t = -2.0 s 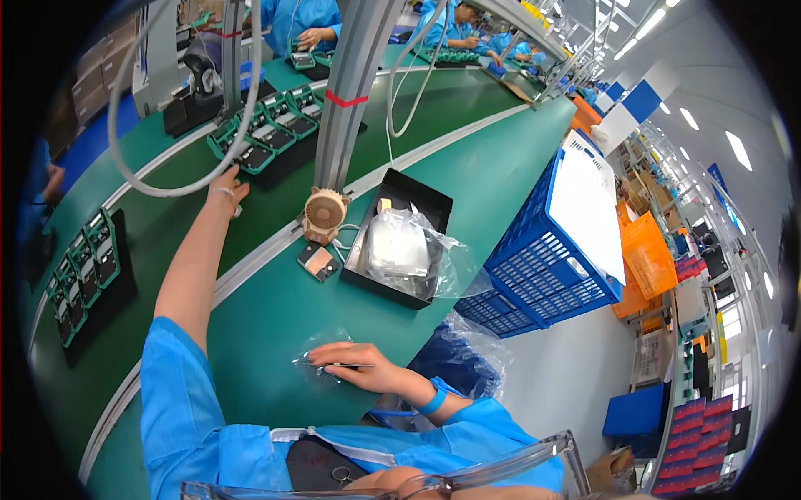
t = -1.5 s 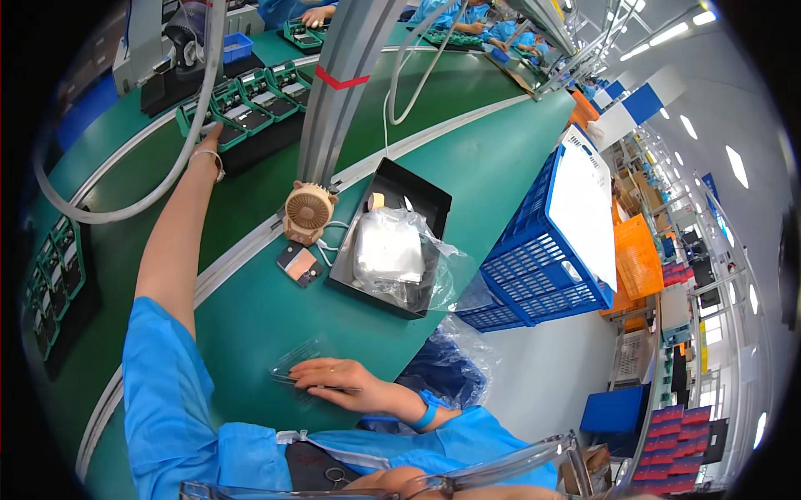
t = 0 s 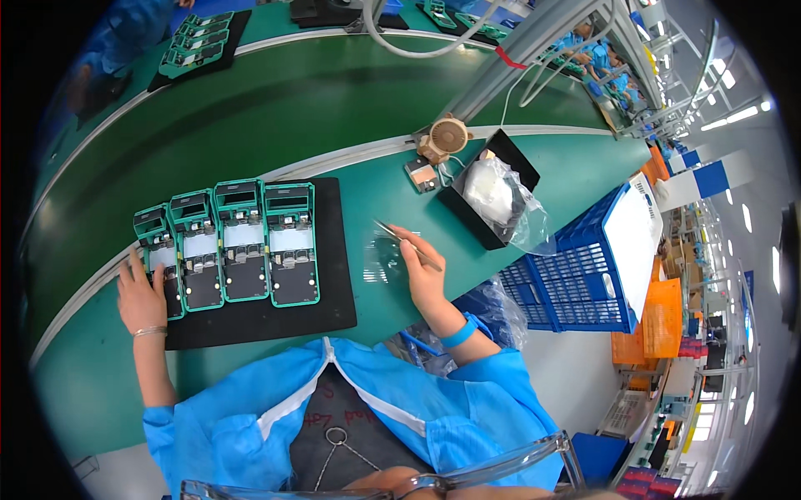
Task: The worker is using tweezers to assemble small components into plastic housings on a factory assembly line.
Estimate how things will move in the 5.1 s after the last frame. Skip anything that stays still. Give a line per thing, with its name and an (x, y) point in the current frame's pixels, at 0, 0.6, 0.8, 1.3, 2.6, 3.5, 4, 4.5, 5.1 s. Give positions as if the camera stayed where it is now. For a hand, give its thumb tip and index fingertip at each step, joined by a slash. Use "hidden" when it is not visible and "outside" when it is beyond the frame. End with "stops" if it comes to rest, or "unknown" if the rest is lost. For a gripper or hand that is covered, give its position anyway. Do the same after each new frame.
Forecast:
metal tweezers: (400, 241) (408, 275) (399, 273) (338, 260) (315, 244) (384, 251) (246, 240) stops
left hand: (158, 268)/(135, 252) (365, 330)/(381, 290) (364, 329)/(381, 290) (311, 295)/(310, 261) (282, 274)/(281, 251) (363, 316)/(376, 289) (237, 267)/(233, 246) unknown
right hand: (405, 242)/(396, 229) (400, 276)/(393, 265) (398, 278)/(390, 268) (348, 273)/(333, 258) (333, 267)/(314, 253) (389, 270)/(379, 254) (268, 261)/(251, 248) stops

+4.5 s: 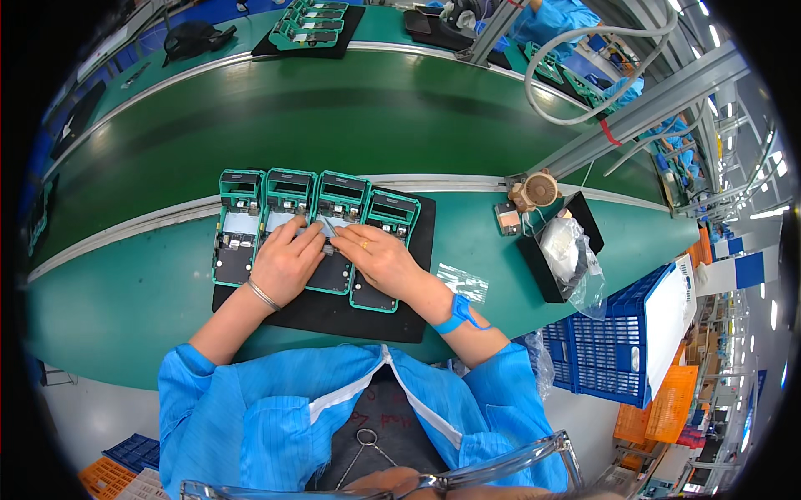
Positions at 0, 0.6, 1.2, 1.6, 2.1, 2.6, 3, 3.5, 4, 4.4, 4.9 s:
metal tweezers: (333, 231) (336, 233) (466, 298) (467, 288) (310, 242) (284, 228) (286, 228) (473, 282) (470, 302) (452, 277) (250, 231)
right hand: (352, 256)/(337, 238) (353, 260)/(339, 240) (466, 305)/(464, 293) (465, 299)/(465, 287) (325, 261)/(313, 247) (302, 254)/(286, 236) (304, 257)/(288, 236) (469, 284)/(469, 271) (468, 310)/(468, 299) (447, 288)/(444, 275) (263, 252)/(251, 238)

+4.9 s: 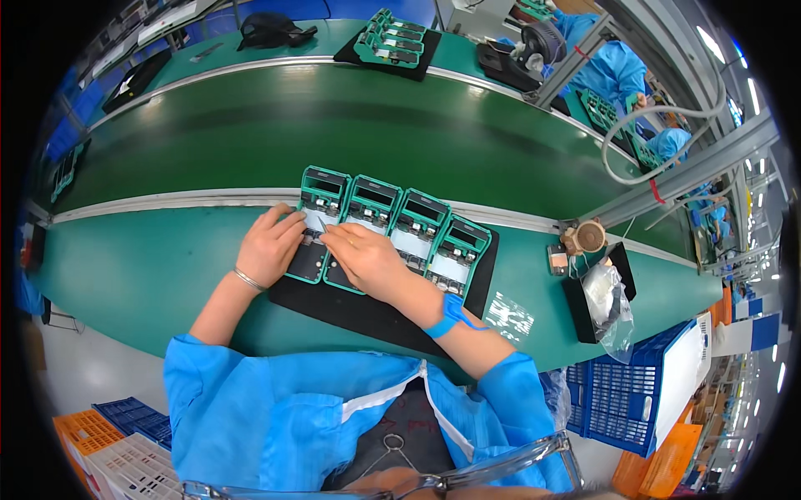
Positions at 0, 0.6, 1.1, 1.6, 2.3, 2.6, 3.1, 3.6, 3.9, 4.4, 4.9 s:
metal tweezers: (325, 230) (313, 222) (315, 225) (501, 285) (483, 303) (481, 302) (472, 299) (478, 305) (462, 311) (523, 311) (520, 317)
black tray with four green housings: (388, 256) (388, 256) (388, 256) (386, 260) (372, 254) (225, 240) (155, 260) (147, 251) (132, 271) stops
left hand: (298, 238)/(303, 223) (300, 240)/(303, 226) (300, 242)/(305, 226) (292, 234)/(296, 214) (286, 223)/(288, 214) (161, 263)/(164, 259) (128, 319)/(131, 323) (114, 309)/(115, 327) (100, 295)/(104, 309) (355, 142)/(360, 135) (534, 154)/(526, 159)
right hand: (334, 252)/(326, 237) (326, 251)/(317, 232) (328, 253)/(316, 233) (495, 290)/(488, 277) (482, 305)/(476, 291) (481, 303)/(473, 290) (479, 303)/(468, 288) (479, 308)/(471, 294) (472, 311)/(466, 297) (519, 310)/(516, 298) (512, 312)/(508, 301)

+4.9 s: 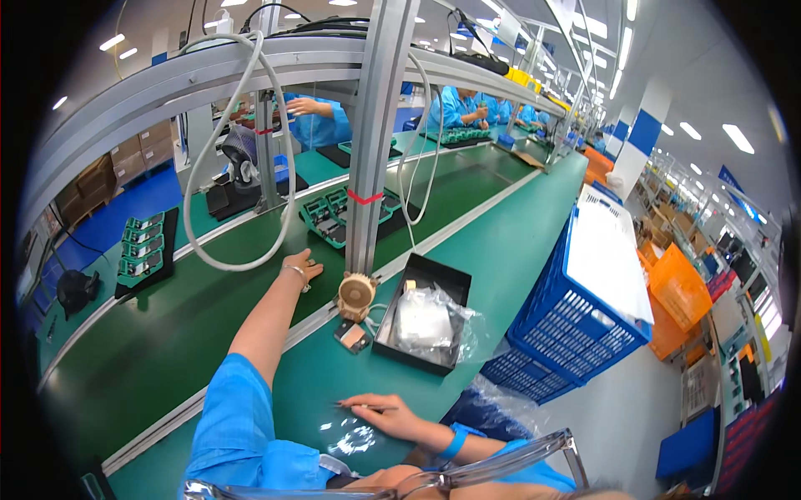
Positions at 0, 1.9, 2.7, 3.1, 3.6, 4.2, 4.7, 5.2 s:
metal tweezers: (365, 407) (252, 409) (378, 409) (367, 435) (347, 440) (315, 429) (237, 422) (237, 422)
black tray with four green housings: (348, 215) (198, 425) (211, 454) stops
left hand: (306, 248)/(309, 256) (149, 450)/(138, 441) (283, 480)/(273, 456) (344, 488)/(339, 454) (343, 491)/(337, 459) (331, 486)/(319, 457) (245, 449)/(229, 428) (246, 448)/(230, 428)
right hand: (353, 411)/(343, 404) (257, 409)/(251, 400) (367, 414)/(357, 405) (369, 436)/(358, 430) (353, 444)/(339, 439) (321, 436)/(304, 430) (261, 432)/(241, 427) (260, 432)/(241, 427)

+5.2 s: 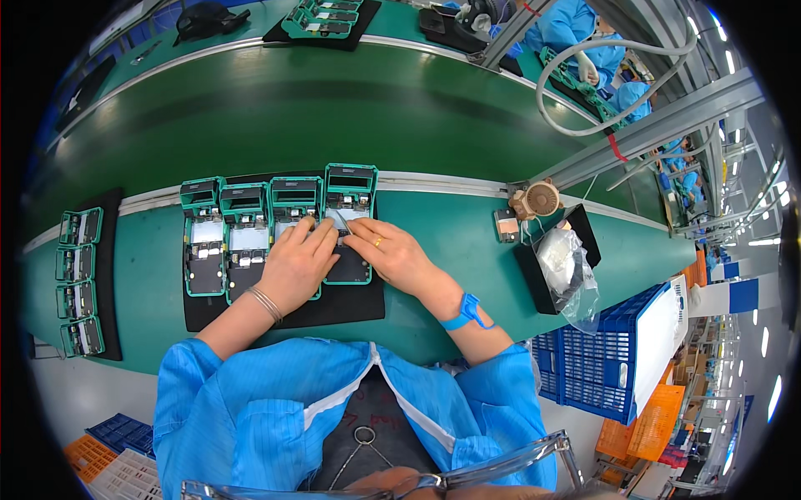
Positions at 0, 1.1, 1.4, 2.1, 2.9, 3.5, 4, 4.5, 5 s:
metal tweezers: (348, 229) (437, 302) (436, 304) (298, 242) (307, 242) (448, 317) (436, 294) (269, 253) (250, 242)
left hand: (332, 259)/(333, 231) (384, 339)/(412, 312) (386, 338)/(410, 312) (284, 265)/(286, 243) (284, 263)/(290, 243) (399, 330)/(418, 312) (393, 333)/(413, 313) (241, 265)/(241, 247) (241, 267)/(240, 248)
right hand: (365, 253)/(350, 237) (436, 312)/(433, 300) (437, 314)/(430, 300) (321, 267)/(302, 252) (326, 267)/(310, 251) (441, 320)/(440, 308) (436, 307)/(430, 293) (291, 277)/(272, 263) (269, 271)/(253, 257)

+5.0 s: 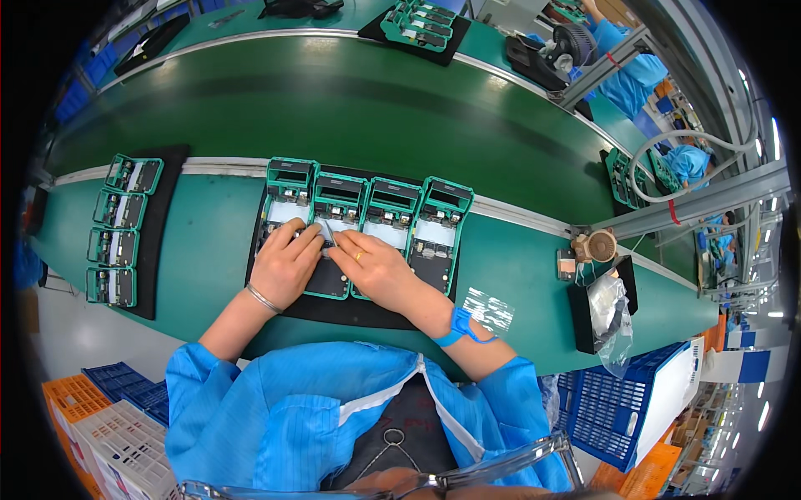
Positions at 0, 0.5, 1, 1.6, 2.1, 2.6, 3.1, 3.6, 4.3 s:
metal tweezers: (333, 234) (337, 238) (504, 333) (498, 326) (310, 235) (288, 216) (288, 217) (461, 181) (481, 176)
black tray with four green housings: (360, 241) (360, 241) (360, 241) (360, 241) (360, 241) (360, 241) (360, 241) (355, 245) (361, 224)
left hand: (315, 255)/(320, 237) (318, 257)/(324, 238) (428, 333)/(448, 319) (449, 355)/(475, 339) (274, 236)/(278, 219) (275, 237)/(277, 221) (276, 237)/(279, 221) (277, 238)/(276, 224) (259, 274)/(235, 243)
right hand: (346, 266)/(334, 249) (352, 269)/(340, 250) (497, 337)/(500, 326) (495, 329)/(494, 316) (330, 263)/(316, 247) (301, 243)/(292, 226) (300, 246)/(293, 230) (439, 174)/(431, 161) (461, 178)/(463, 188)

